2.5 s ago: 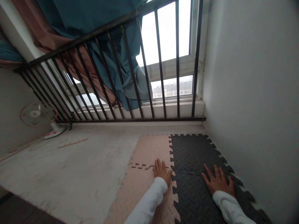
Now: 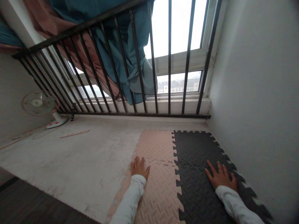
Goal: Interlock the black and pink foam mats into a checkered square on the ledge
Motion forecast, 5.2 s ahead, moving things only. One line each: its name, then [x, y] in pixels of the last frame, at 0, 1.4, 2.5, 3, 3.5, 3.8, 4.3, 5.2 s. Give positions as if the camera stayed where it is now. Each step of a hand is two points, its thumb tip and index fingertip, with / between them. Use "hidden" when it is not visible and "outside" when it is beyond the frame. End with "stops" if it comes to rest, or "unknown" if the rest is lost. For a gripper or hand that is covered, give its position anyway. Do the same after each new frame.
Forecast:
left hand: [147, 166]/[142, 158] [148, 167]/[143, 158] [172, 193]/[165, 174] [171, 170]/[169, 165] [149, 189]/[140, 177] [147, 194]/[141, 180] [157, 205]/[149, 184] [158, 204]/[149, 183]
right hand: [207, 170]/[210, 162] [168, 149]/[173, 143] [229, 221]/[231, 206] unknown

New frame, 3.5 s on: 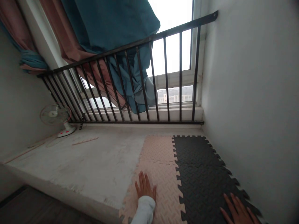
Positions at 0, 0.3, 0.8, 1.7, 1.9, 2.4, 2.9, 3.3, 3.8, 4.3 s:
left hand: [155, 185]/[146, 175] [153, 189]/[147, 178] [162, 199]/[154, 183] [162, 199]/[153, 182] unknown

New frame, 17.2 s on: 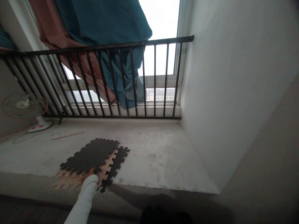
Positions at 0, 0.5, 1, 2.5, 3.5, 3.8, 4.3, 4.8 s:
pink foam mat: [108, 161] [108, 161] [108, 161] [108, 161] [108, 161] [108, 161] [92, 158] [101, 163]
black foam mat: hidden [128, 160] [174, 165] [182, 167] stops

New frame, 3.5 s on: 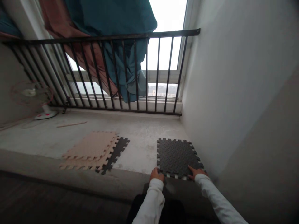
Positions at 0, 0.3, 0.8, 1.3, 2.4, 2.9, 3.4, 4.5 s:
pink foam mat: [93, 146] [93, 146] [94, 145] [103, 149] [141, 152] [139, 149] [143, 154] [139, 153]
left hand: [159, 174]/[157, 167] [112, 161]/[113, 155] [103, 155]/[105, 152] [121, 153]/[122, 153] [157, 167]/[159, 162] [154, 164]/[156, 158] [162, 171]/[163, 166] [157, 171]/[159, 165]

